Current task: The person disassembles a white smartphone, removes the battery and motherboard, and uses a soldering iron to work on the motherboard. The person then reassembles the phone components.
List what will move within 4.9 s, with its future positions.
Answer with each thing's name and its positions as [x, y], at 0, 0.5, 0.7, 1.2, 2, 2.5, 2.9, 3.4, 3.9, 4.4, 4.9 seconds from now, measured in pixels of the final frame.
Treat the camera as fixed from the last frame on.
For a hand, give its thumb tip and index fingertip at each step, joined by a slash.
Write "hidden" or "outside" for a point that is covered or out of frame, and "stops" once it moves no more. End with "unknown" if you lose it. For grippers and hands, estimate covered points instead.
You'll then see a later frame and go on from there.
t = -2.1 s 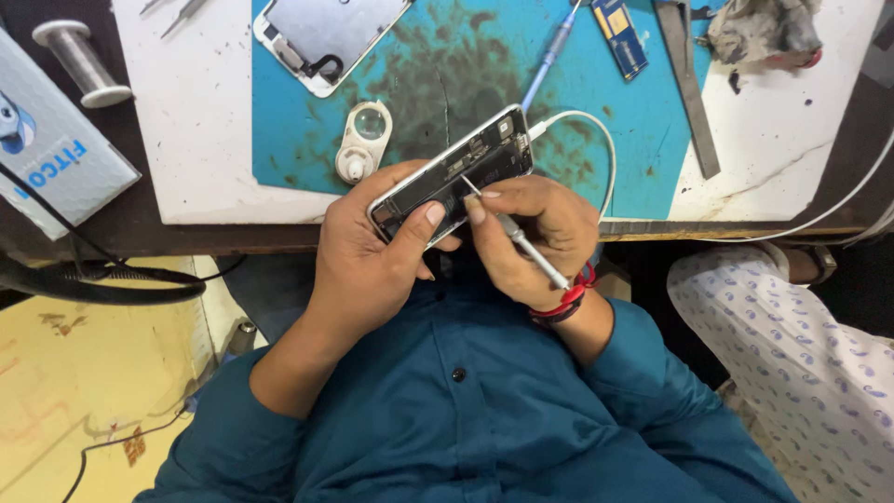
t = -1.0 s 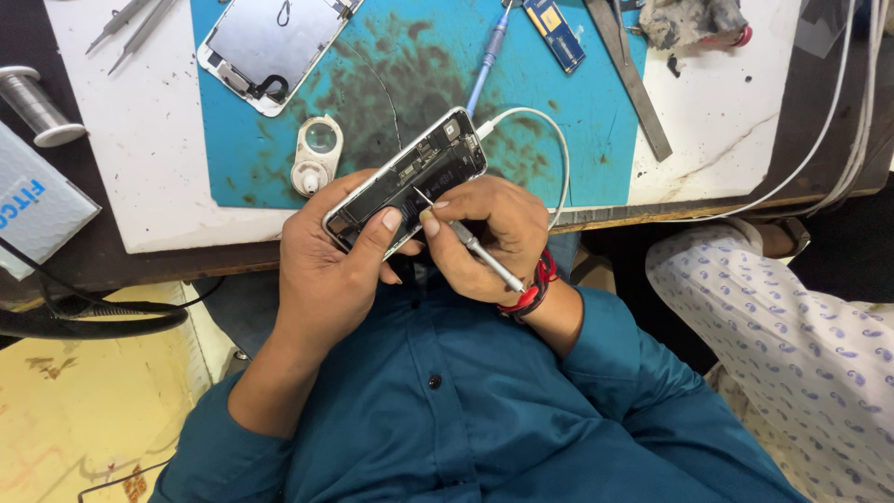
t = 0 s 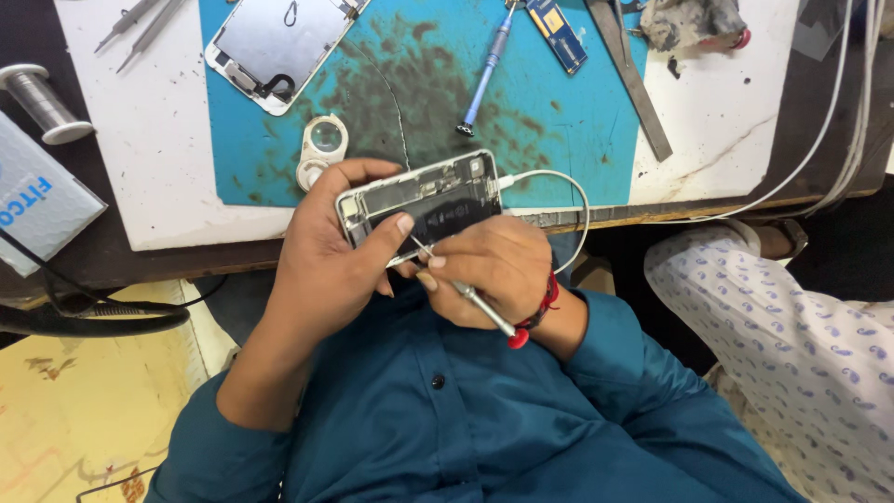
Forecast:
opened white smartphone body: [420, 205] [433, 174] [433, 175] [418, 164] stops
silver screwdriver with red cap: [474, 298] [491, 256] [492, 251] [500, 220] [480, 218] [480, 218] [479, 216] [478, 216] [474, 218] [483, 217] [481, 223]
left hand: [407, 217]/[398, 174] [415, 179]/[347, 130] [425, 212]/[387, 152] [418, 208]/[394, 168] [425, 210]/[409, 166] [424, 209]/[410, 165] [423, 206]/[409, 162] [424, 208]/[409, 161] [424, 205]/[411, 161] stops
right hand: [424, 266]/[441, 262] [449, 224]/[464, 213] [459, 213]/[467, 200] [451, 191]/[457, 164] [438, 190]/[450, 183] [439, 188]/[452, 180] [435, 188]/[450, 181] [437, 188]/[452, 183] [434, 186]/[449, 184] [441, 184]/[457, 182] [444, 191]/[457, 189]

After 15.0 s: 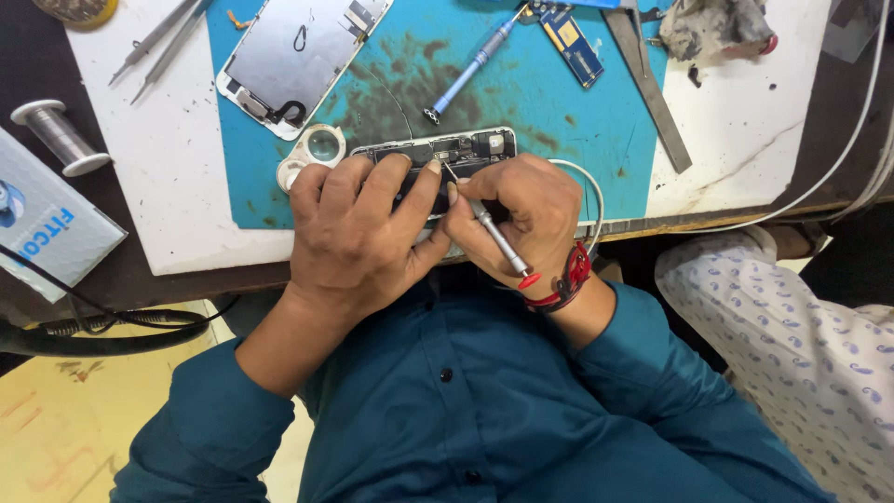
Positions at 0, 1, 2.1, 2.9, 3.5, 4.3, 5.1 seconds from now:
left hand: [444, 210]/[432, 166] [451, 216]/[437, 168] [454, 224]/[439, 167] [443, 227]/[440, 196] stops

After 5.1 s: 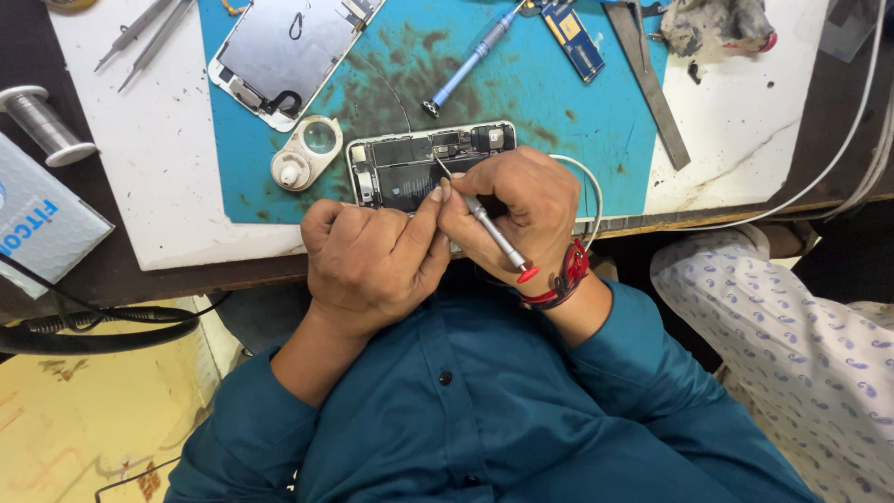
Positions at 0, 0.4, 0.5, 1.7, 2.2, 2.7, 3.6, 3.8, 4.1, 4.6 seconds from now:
left hand: [443, 221]/[441, 192] [442, 221]/[441, 189] [441, 221]/[440, 189] [443, 222]/[440, 192] [437, 216]/[430, 184] stops

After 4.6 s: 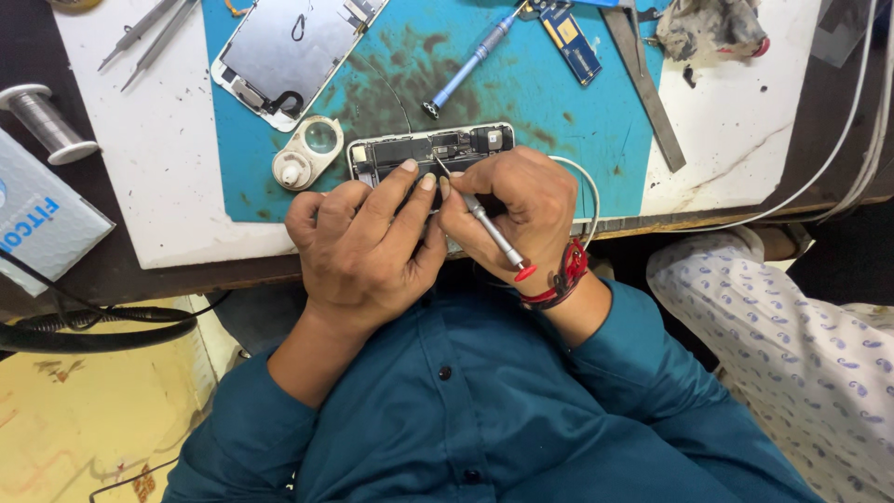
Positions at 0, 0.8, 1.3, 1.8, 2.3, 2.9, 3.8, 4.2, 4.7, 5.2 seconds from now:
opened white smartphone body: [432, 166] [432, 166] [433, 166] [433, 165] [432, 165] [432, 166] [439, 184] stops
silver screwdriver with red cap: [483, 219] [500, 224] [495, 219] [492, 219] [490, 221] [491, 224] [541, 257] [537, 272] [588, 266] [564, 263]
white charging cable: [590, 176] [590, 176] [590, 176] [590, 176] [590, 176] [590, 176] [527, 300] [517, 301] [531, 309] [506, 298]
right hand: [449, 192]/[467, 188] [463, 188]/[478, 186] [458, 187]/[473, 184] [458, 190]/[473, 184] [457, 191]/[473, 185] [460, 193]/[477, 190] [519, 241]/[524, 208] [511, 241]/[518, 225] [551, 237]/[554, 225] [524, 242]/[524, 230]

